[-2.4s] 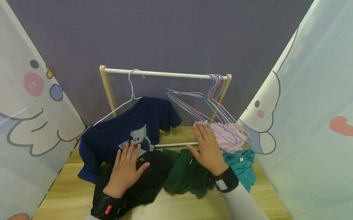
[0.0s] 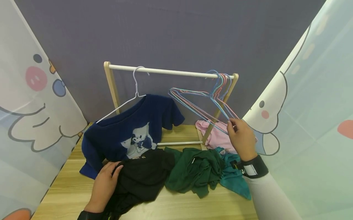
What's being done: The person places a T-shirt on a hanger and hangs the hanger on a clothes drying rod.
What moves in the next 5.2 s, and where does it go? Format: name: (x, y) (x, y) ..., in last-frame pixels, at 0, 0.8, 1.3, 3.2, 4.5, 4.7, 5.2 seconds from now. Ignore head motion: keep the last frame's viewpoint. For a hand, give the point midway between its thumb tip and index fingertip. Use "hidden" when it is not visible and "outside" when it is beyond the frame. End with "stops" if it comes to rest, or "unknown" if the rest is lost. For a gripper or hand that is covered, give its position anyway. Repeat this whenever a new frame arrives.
black T-shirt: (138, 177) (139, 178) (139, 178) hidden (137, 186) (141, 186) (143, 186)
blue wire hanger: (208, 107) (209, 120) (199, 152) (185, 165) (165, 170) (159, 169) (154, 171)
left hand: (118, 168) (122, 165) (121, 160) unknown
right hand: (232, 122) (238, 139) (227, 169) (211, 176) (193, 177) (187, 177) (181, 178)

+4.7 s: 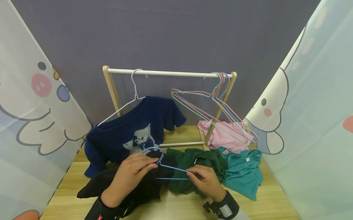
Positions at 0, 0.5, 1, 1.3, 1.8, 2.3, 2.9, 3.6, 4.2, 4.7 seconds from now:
black T-shirt: (141, 186) (143, 186) (142, 184) (138, 182) (137, 182) (137, 181) (140, 177) (142, 177) (150, 180) (153, 191)
blue wire hanger: (159, 169) (154, 172) (150, 167) (145, 161) (139, 158) (136, 158) (130, 154) (132, 159) (143, 157) (153, 160)
left hand: (154, 167) (156, 171) (149, 168) (141, 164) (135, 165) (133, 162) (126, 155) (129, 164) (139, 165) (152, 164)
right hand: (187, 177) (181, 178) (182, 173) (187, 162) (164, 157) (163, 162) (177, 152) (190, 146) (195, 128) (167, 159)

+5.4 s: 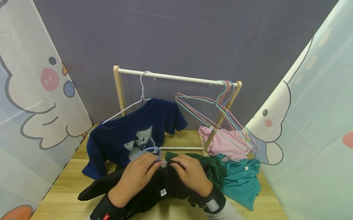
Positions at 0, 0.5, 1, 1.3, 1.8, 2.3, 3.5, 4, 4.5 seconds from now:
black T-shirt: (154, 193) (155, 190) (151, 188) (149, 185) (148, 181) (152, 181) (159, 185) (157, 184) (176, 169)
blue wire hanger: (161, 163) (165, 162) (160, 160) (155, 157) (147, 153) (153, 157) (180, 165) (179, 163) (200, 128)
left hand: (159, 167) (149, 168) (141, 167) (137, 165) (126, 161) (133, 166) (124, 166) (120, 151) (110, 135)
right hand: (169, 166) (175, 162) (182, 162) (190, 160) (209, 157) (208, 161) (210, 183) (213, 190) (230, 176)

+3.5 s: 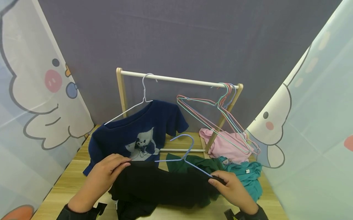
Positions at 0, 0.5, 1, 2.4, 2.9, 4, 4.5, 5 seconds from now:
black T-shirt: (160, 186) (158, 185) (178, 169) (155, 169) (153, 165) (139, 156) (138, 156) (144, 153)
blue wire hanger: (181, 166) (181, 164) (202, 130) (163, 112) (161, 113) (140, 108) stops
navy cartoon-print T-shirt: (136, 132) (136, 132) (136, 132) (126, 144) (131, 144) (119, 156) (118, 155) (115, 162)
pale lavender wire hanger: (142, 106) (142, 106) (142, 106) (140, 107) (145, 105) (133, 104) stops
left hand: (126, 167) (122, 152) (112, 135) (109, 133) (119, 125) (115, 126) stops
right hand: (211, 185) (214, 191) (231, 178) (156, 136) (152, 136) (128, 130) (127, 132) (153, 130)

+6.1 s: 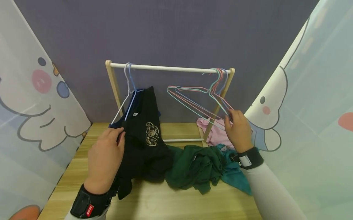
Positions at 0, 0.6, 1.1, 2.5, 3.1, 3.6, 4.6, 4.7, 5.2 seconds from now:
black T-shirt: (141, 144) (138, 143) (130, 141) (116, 133) stops
blue wire hanger: (133, 101) (131, 102) (123, 101) (125, 100) stops
navy cartoon-print T-shirt: (117, 124) (116, 123) (109, 191) (100, 180) stops
mint green wire hanger: (205, 105) (207, 104) (206, 104) (203, 104) (203, 104) (203, 105) (199, 113) (198, 119) (197, 137)
dark green T-shirt: (195, 166) (195, 166) (195, 166) (195, 166) (189, 162) (189, 164) (169, 162) (168, 161) (166, 155)
left hand: (119, 133) (110, 131) (91, 128) (185, 178) (182, 173) (179, 156) (154, 151) (151, 151) (149, 150)
right hand: (229, 114) (226, 116) (225, 117) (222, 117) (222, 117) (222, 117) (222, 132) (222, 138) (223, 159)

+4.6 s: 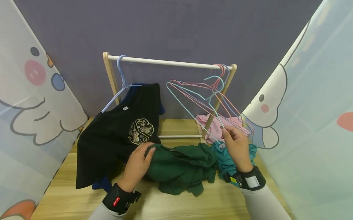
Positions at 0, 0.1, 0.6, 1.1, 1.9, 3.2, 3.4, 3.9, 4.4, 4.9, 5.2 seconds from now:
mint green wire hanger: (203, 111) (201, 117) (199, 136) (209, 149) (210, 159) (175, 162) (173, 162) (166, 152) (165, 151) (164, 152) (161, 150)
dark green T-shirt: (182, 166) (181, 166) (179, 164) (178, 164) (178, 166) (174, 172) (174, 172) (174, 170) (175, 170) (174, 170) (173, 169)
left hand: (153, 149) (151, 149) (148, 147) (147, 146) (147, 149) (174, 161) (174, 163) (166, 154) (166, 154) (165, 155) (162, 151)
right hand: (224, 131) (223, 137) (223, 157) (238, 167) (244, 173) (206, 170) (204, 170) (214, 155) (197, 160) (194, 159) (199, 155)

